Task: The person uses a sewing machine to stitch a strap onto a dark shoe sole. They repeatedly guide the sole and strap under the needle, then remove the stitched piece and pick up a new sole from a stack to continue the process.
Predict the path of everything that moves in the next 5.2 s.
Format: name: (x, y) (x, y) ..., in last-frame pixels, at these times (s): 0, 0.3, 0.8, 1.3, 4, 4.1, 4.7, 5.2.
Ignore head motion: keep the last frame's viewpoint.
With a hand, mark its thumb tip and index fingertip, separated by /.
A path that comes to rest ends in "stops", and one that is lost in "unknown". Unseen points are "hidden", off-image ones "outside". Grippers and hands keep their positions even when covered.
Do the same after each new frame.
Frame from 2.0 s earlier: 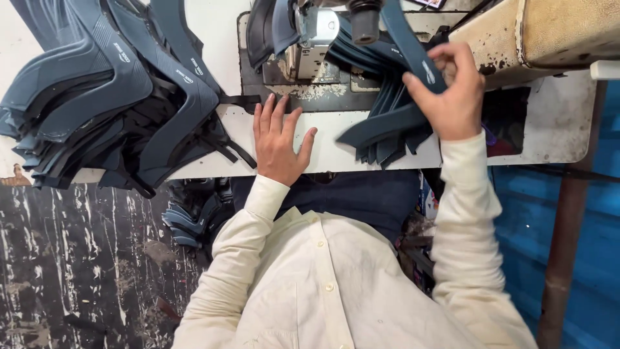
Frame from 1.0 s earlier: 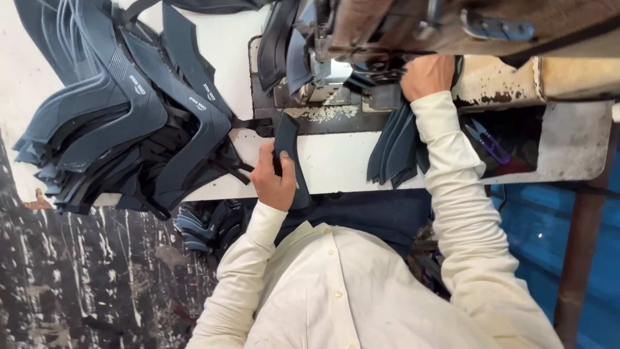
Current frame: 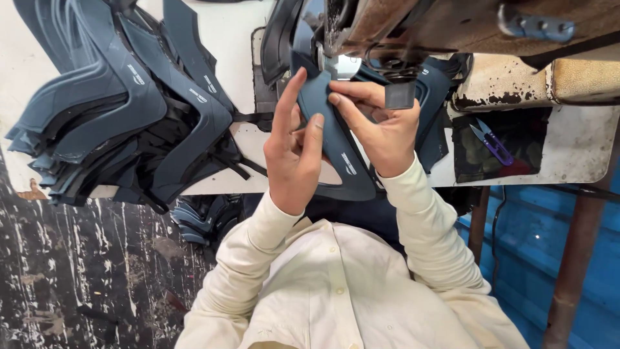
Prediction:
blue-grey curved shoe piece with white logo: (342, 158) (336, 147) (322, 129) (317, 87) (313, 46) (323, 39) (286, 62) (295, 70)
left hand: (318, 121)/(297, 72) (313, 100)/(300, 63) (314, 147)/(292, 103) (303, 101)/(296, 55) (312, 58)/(322, 30) (320, 57)/(333, 31) (304, 84)/(304, 62) (318, 140)/(288, 98)
right hand: (336, 100)/(336, 81) (336, 91)/(332, 78) (333, 95)/(330, 82) (333, 93)/(330, 79) (594, 172)/(613, 158) (562, 163)/(585, 145) (328, 100)/(328, 81) (329, 98)/(325, 84)

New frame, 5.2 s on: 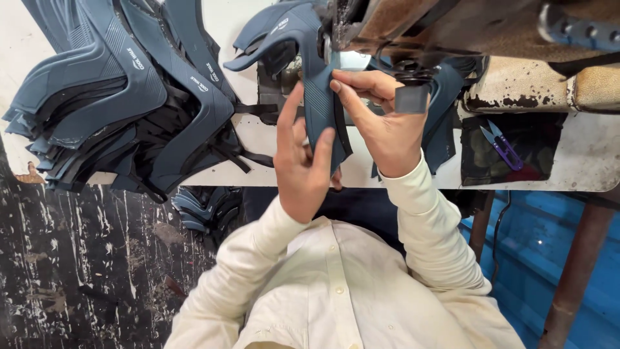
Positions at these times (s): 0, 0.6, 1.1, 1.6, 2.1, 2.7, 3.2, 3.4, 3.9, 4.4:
blue-grey curved shoe piece with white logo: (310, 53) (324, 57) (318, 42) (318, 42) (318, 42) hidden hidden hidden hidden hidden
blue-grey curved shoe piece with white logo: (441, 85) (441, 85) (450, 112) (344, 164) (342, 153) (325, 119) (321, 78) (321, 64) (324, 65) (304, 33)
left hand: (327, 130)/(298, 84) (310, 96)/(292, 40) (314, 86)/(306, 47) (322, 129)/(308, 87) (318, 100)/(305, 63) (314, 140)/(293, 88) (314, 79)/(305, 28) (319, 56)/(313, 10) (329, 61)/(331, 43) (311, 48)/(313, 38)
right hand: (341, 86)/(337, 71) (382, 82)/(381, 71) (420, 124)/(448, 106) (349, 124)/(357, 89) (343, 92)/(341, 76) (345, 92)/(341, 76) (344, 89)/(341, 76) (342, 88)/(342, 75) (396, 91)/(398, 81) (614, 164)/(598, 164)

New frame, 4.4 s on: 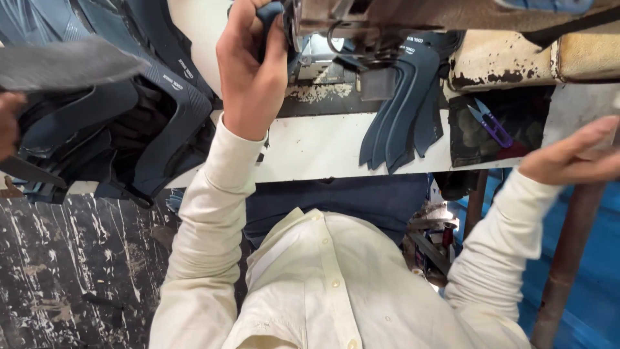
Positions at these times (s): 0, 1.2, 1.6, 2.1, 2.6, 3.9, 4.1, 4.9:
blue-grey curved shoe piece with white logo: (273, 21) (275, 37) (280, 50) (287, 59) (287, 59) (278, 49) stops
black V-shaped shoe piece: (53, 66) (53, 66) (53, 66) (53, 66) (53, 66) (296, 136) (313, 129) (323, 190)
left hand: (282, 36)/(283, 26) (304, 54)/(301, 45) (296, 79)/(289, 47) (305, 130)/(268, 83) (285, 92)/(259, 37) (325, 179)/(328, 183) (348, 186)/(347, 184) (313, 188)/(296, 180)
right hand: (610, 136)/(594, 138) (416, 135)/(431, 107) (315, 81)/(314, 61) (313, 77)/(309, 62) (315, 79)/(310, 66) (352, 145)/(331, 136) (345, 158)/(336, 139) (345, 184)/(331, 142)

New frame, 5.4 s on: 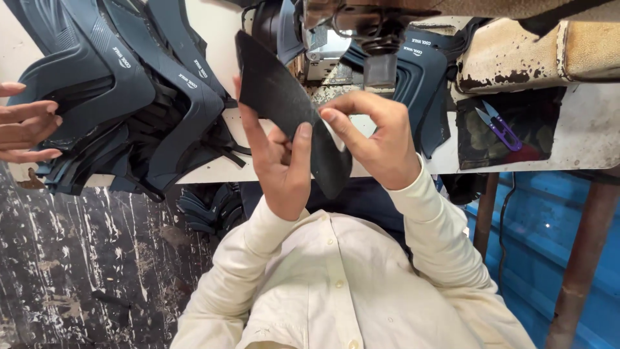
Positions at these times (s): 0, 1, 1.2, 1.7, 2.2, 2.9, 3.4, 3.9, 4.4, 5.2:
black V-shaped shoe piece: (298, 121) (331, 111) (320, 111) (305, 107) (307, 98) (313, 86) (315, 81) (276, 47) (276, 40) (276, 40)
left hand: (306, 132)/(254, 93) (295, 63)/(273, 24) (295, 49)/(285, 8) (297, 67)/(286, 22) (297, 60)/(291, 20) (302, 69)/(290, 24) (298, 71)/(285, 20) (251, 66)/(228, 29) (224, 131)/(215, 106) (173, 154)/(155, 124)
right hand: (327, 114)/(328, 107) (340, 101)/(344, 94) (331, 101)/(329, 98) (318, 95)/(319, 92) (321, 104)/(325, 96) (326, 87)/(341, 75) (353, 86)/(360, 80) (316, 132)/(319, 98) (335, 148)/(334, 142) (339, 145)/(337, 144)

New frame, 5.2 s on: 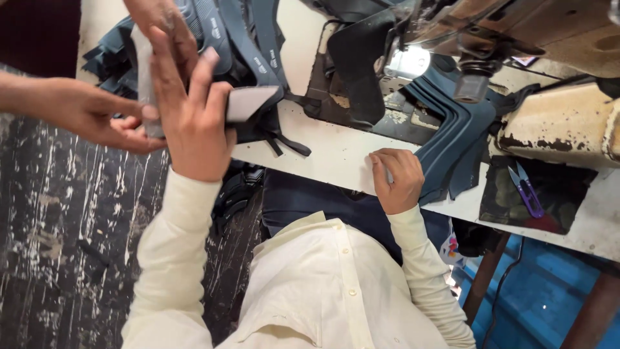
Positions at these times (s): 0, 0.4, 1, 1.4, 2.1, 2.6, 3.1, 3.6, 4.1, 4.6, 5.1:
grey V-shaped shoe piece with black backing: (170, 97) (361, 192) (368, 152) (395, 127) (402, 150) (385, 154) (373, 155) (372, 157) (357, 166) (360, 145) (349, 124)
left hand: (234, 123)/(233, 91) (351, 117)/(394, 130) (355, 94)/(366, 93) (358, 149)/(373, 159) (387, 150)/(386, 146) (368, 153)/(369, 129) (370, 163)/(359, 172) (367, 163)/(370, 173) (355, 126)/(372, 124) (378, 98)/(384, 53) (373, 84)/(384, 54)
right hand: (377, 158)/(375, 157) (405, 200)/(393, 158) (382, 170)/(391, 162) (417, 140)/(433, 133) (412, 156)/(481, 141) (377, 179)/(380, 174) (378, 198)/(376, 190) (379, 192)/(376, 188) (371, 198)/(369, 195) (351, 190)/(347, 185) (331, 166)/(329, 164)

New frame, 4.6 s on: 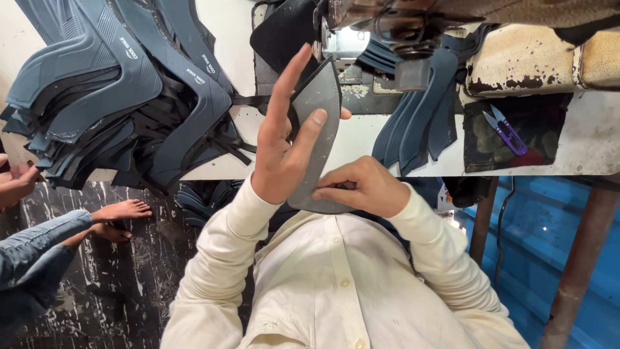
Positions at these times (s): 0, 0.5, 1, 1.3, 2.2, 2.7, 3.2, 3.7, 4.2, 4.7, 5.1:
grey V-shaped shoe piece with black backing: (316, 155) (299, 134) (297, 126) (301, 122) (300, 119) (312, 117) (320, 115) (323, 101) (329, 76) (343, 69) (331, 89)
left hand: (317, 107)/(311, 54) (311, 88)/(314, 51) (310, 82)/(314, 45) (315, 60)/(310, 25) (313, 68)/(294, 5) (325, 75)/(318, 24) (324, 64)/(310, 27) (316, 114)/(304, 81) (313, 83)/(303, 46) (314, 54)/(310, 18) (311, 53)/(302, 22)
right hand: (321, 199)/(317, 192) (293, 180)/(292, 177) (290, 176)/(289, 172) (299, 165)/(295, 162) (307, 155)/(301, 150) (323, 142)/(324, 139) (333, 124)/(332, 120) (351, 95)/(354, 90) (363, 69)/(370, 66) (367, 68)/(376, 67) (343, 91)/(345, 87)

